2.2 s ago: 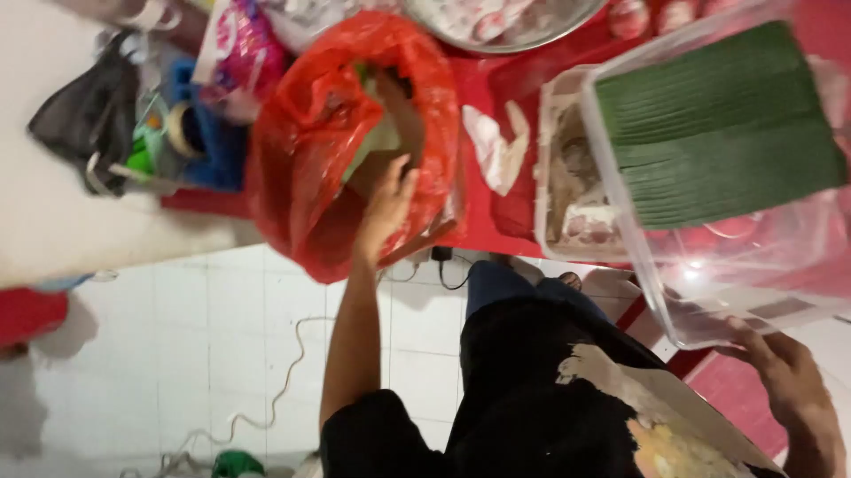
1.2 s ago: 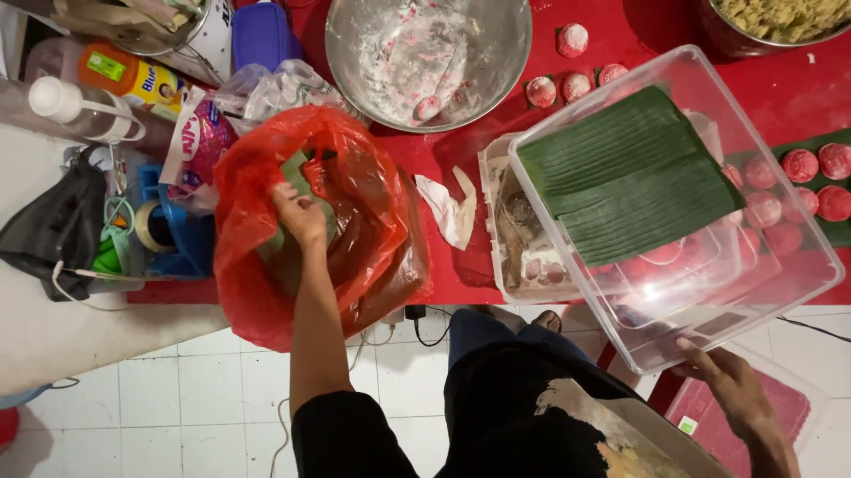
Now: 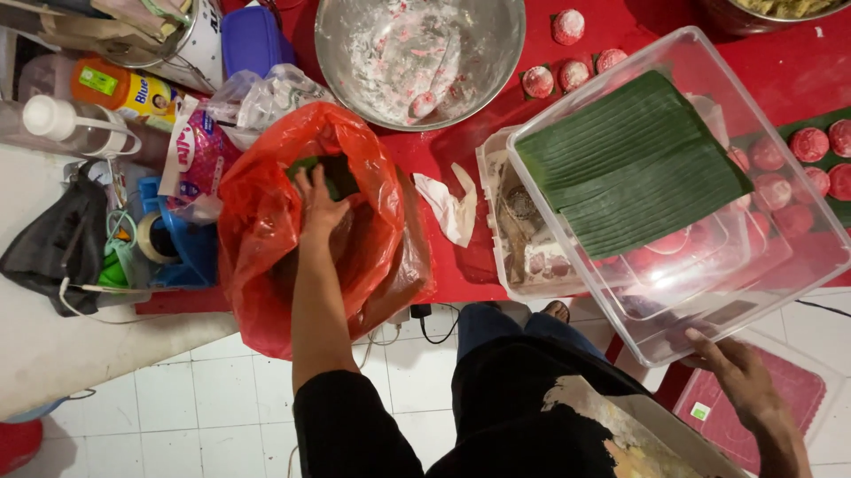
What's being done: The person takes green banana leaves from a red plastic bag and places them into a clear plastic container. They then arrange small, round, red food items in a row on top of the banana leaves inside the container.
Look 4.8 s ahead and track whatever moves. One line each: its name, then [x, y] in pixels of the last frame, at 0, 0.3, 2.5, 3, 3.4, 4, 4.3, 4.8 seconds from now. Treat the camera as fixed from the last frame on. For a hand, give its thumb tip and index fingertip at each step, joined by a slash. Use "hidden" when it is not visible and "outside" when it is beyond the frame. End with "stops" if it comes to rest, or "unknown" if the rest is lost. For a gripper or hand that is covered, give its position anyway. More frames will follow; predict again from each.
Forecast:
clear plastic container: [681, 195] [668, 194] [700, 218] [680, 200] [675, 200] stops
dark ribbed banana leaf: [632, 163] [627, 165] [649, 179] [619, 121] [608, 130] [611, 135] [593, 141] [587, 141]
large bright green banana leaf: [326, 177] [322, 189] [405, 190] [710, 235] [705, 239] [713, 242] [695, 232] [687, 228]
narrow banana leaf piece: hidden hidden [410, 79] [632, 155] [635, 166] [661, 171] [460, 121] [330, 243]
left hand: [351, 199]/[318, 166] [328, 206]/[299, 175] [271, 112]/[261, 115] [638, 173]/[639, 166] [598, 195]/[623, 170] [621, 197]/[634, 179] [434, 174]/[430, 146] [293, 267]/[293, 260]
right hand: [690, 333]/[672, 336] [690, 337]/[681, 349] [698, 341]/[684, 341] [688, 341]/[674, 343] [685, 339]/[670, 355] [688, 340]/[672, 345] [689, 339]/[674, 340] [686, 338]/[675, 356]

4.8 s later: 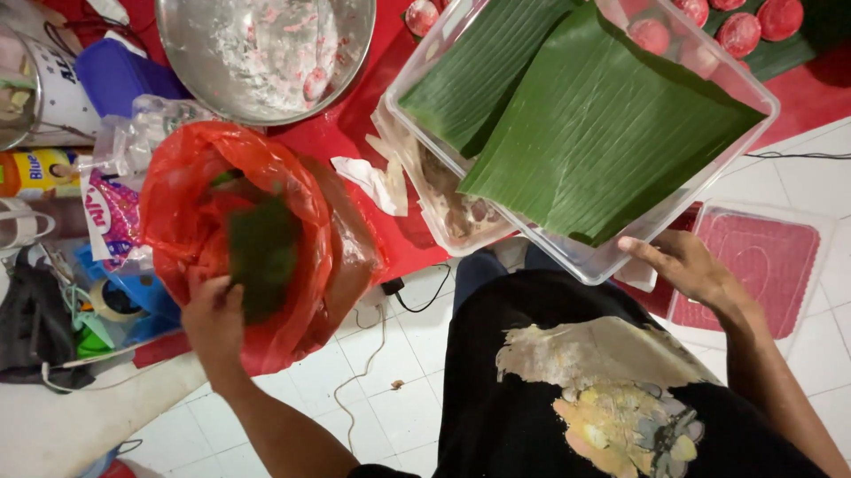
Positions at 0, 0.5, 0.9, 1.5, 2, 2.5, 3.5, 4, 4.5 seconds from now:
dark ribbed banana leaf: [479, 69] [482, 63] [490, 51] [500, 44] [507, 50] [517, 47] [532, 76] [508, 68] [512, 67]
large bright green banana leaf: [605, 130] [605, 130] [615, 133] [596, 130] [598, 139] [596, 139] [612, 156] [611, 149] [621, 143]
left hand: [235, 289]/[231, 282] [416, 153]/[406, 129] [506, 126]/[514, 97] [496, 126]/[492, 91] [504, 134]/[504, 110] [493, 88]/[471, 41] [460, 75]/[477, 40] [530, 135]/[528, 74] [531, 128]/[526, 66]
right hand: [626, 245]/[627, 263] [624, 244]/[621, 248] [623, 245]/[620, 254] [629, 245]/[620, 246] [625, 248]/[616, 251] [663, 233]/[661, 254] [676, 214]/[677, 199] [667, 209]/[669, 196] [568, 232]/[556, 214]

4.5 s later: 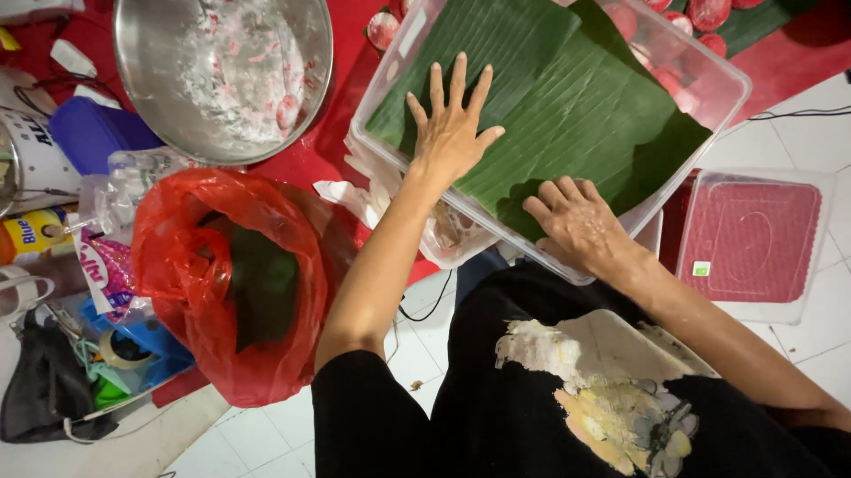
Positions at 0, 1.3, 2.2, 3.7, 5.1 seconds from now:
clear plastic container: [549, 104] [536, 112] [544, 107] [504, 115] [529, 106]
dark ribbed banana leaf: [472, 69] [466, 74] [467, 76] [444, 93] [451, 88]
large bright green banana leaf: [592, 133] [582, 142] [584, 134] [565, 133] [574, 133]
left hand: [501, 128]/[486, 67] [493, 164]/[484, 75] [500, 133]/[488, 61] [474, 235]/[488, 197] [453, 169]/[458, 135]
right hand: [551, 229]/[537, 212] [604, 126]/[622, 75] [582, 138]/[592, 68] [570, 129]/[579, 74] [570, 120]/[582, 62]

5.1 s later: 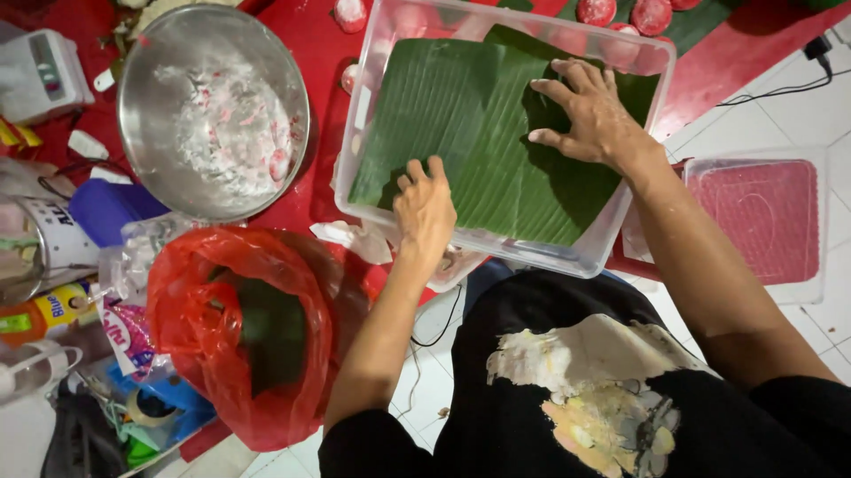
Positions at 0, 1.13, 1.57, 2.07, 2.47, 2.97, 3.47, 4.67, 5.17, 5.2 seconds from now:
clear plastic container: [505, 126] [486, 141] stops
narrow banana leaf piece: [271, 332] [271, 332] [271, 332] [271, 332] [250, 324] [236, 316] [195, 344] hidden hidden hidden
folded banana leaf bunch: hidden hidden hidden hidden hidden hidden [271, 339] [212, 346] [90, 421] [77, 431]
red plastic bag: [242, 335] [242, 335] [244, 336] [205, 351] [237, 326] [258, 324] [278, 318] [288, 303] [265, 325] [264, 329]
left hand: [433, 198]/[432, 167] [438, 204]/[419, 196] [263, 341]/[251, 337] [163, 359]/[152, 345] [268, 363]/[240, 346] [252, 354]/[255, 353] [349, 364]/[338, 356] [196, 384]/[187, 380] [33, 474]/[28, 462] outside/[8, 475]
right hand: [533, 139]/[535, 85] [551, 127]/[540, 85] [655, 334]/[629, 315] [633, 298]/[608, 268] unknown

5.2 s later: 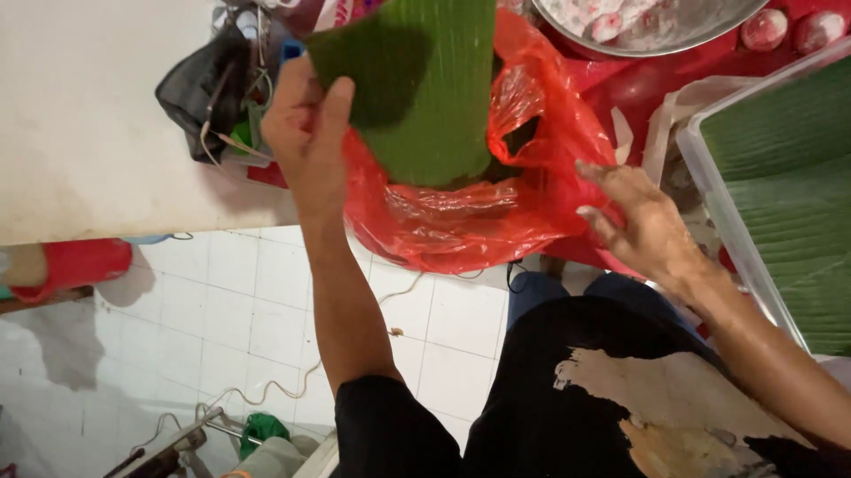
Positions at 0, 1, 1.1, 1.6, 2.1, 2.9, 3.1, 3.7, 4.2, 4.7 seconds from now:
folded banana leaf bunch: [415, 86] [556, 58] [543, 134] [470, 164] [432, 158] [457, 162] stops
red plastic bag: [472, 157] [455, 152] stops
round red cake: hidden hidden hidden hidden hidden outside outside outside outside [705, 139]
left hand: [346, 78]/[343, 60] [524, 98]/[458, 14] [501, 130]/[515, 101] [493, 212]/[505, 202] [466, 203]/[462, 169] [849, 264]/outside [848, 262]/outside [828, 260]/outside [833, 262]/outside [823, 273]/[808, 221]
right hand: [583, 213]/[579, 164] [612, 136]/[612, 129] [570, 169]/[567, 154] [615, 165]/[606, 143] [717, 182]/[745, 136] outside outside outside outside [699, 163]/[720, 107]

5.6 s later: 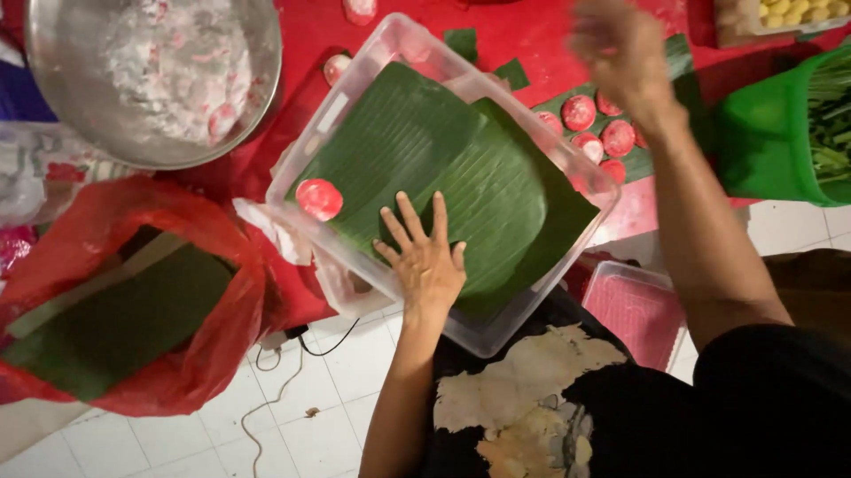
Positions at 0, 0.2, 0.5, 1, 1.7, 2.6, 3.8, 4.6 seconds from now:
round red cake: [610, 101] [610, 101] [609, 93] [613, 98] [385, 120] [342, 164] stops
round red cake: [578, 113] [578, 113] [578, 113] [578, 113] [578, 113] [578, 113] [577, 112] [369, 132]
left hand: [460, 243]/[436, 194] [461, 242]/[436, 193] [461, 241]/[435, 191] [461, 240]/[434, 190] [460, 238]/[434, 189] [462, 244]/[439, 214] [462, 244]/[436, 193] [462, 240]/[435, 193]
right hand: [573, 46]/[569, 19] [619, 84]/[624, 55] [605, 89]/[611, 67] [604, 111]/[622, 77] [392, 146]/[381, 96] [362, 188]/[333, 139] [577, 117]/[583, 102] [372, 146]/[360, 107]

